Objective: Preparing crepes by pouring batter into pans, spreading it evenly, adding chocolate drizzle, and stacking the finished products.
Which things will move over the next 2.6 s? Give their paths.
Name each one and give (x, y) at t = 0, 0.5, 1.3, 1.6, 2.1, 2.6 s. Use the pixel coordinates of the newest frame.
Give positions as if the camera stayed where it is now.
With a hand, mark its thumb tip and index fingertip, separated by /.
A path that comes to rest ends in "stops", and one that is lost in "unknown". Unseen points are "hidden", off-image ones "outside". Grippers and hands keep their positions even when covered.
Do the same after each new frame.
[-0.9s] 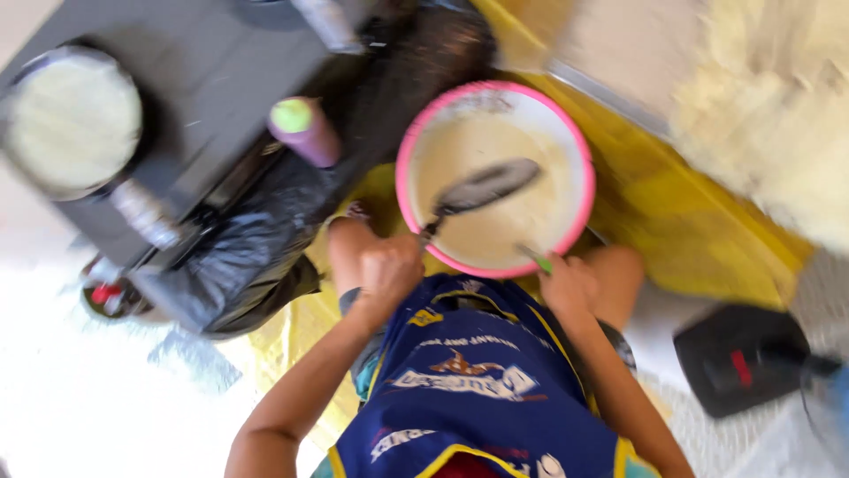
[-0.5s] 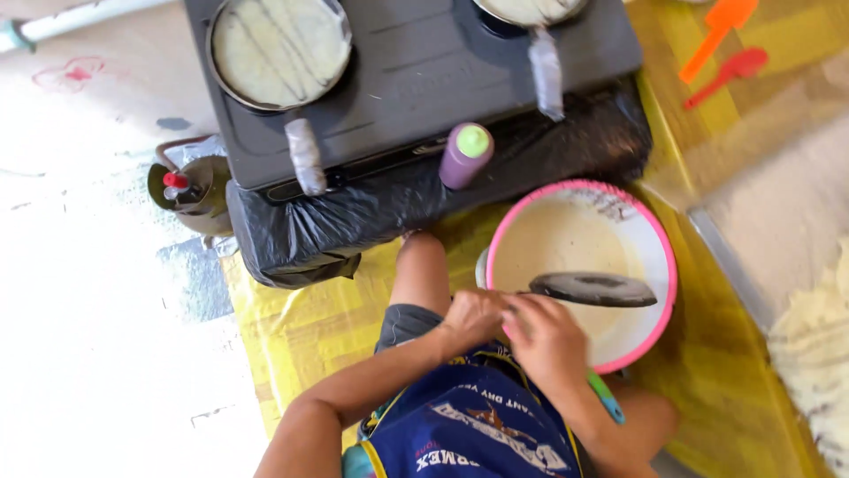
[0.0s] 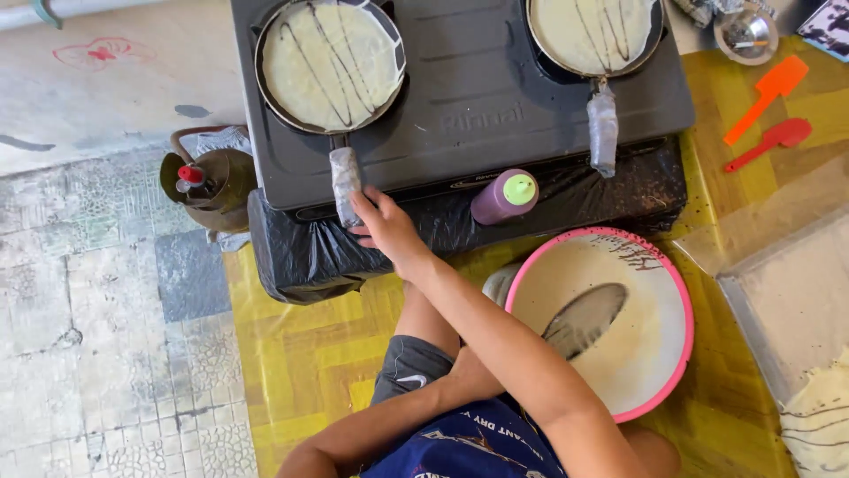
frying pan with wrapped handle and plain batter coating: (584, 323) (517, 139) (379, 113) (383, 118) (390, 125) (397, 133)
frying pan with wrapped handle and drizzled crepe: (330, 64) (517, 32) (827, 367) outside outside outside
left hand: (519, 347)/(507, 353) (460, 248)/(455, 265) (275, 183)/(310, 197) unknown
right hand: (352, 189)/(371, 189) (577, 186)/(508, 161) outside/(723, 441) outside outside outside

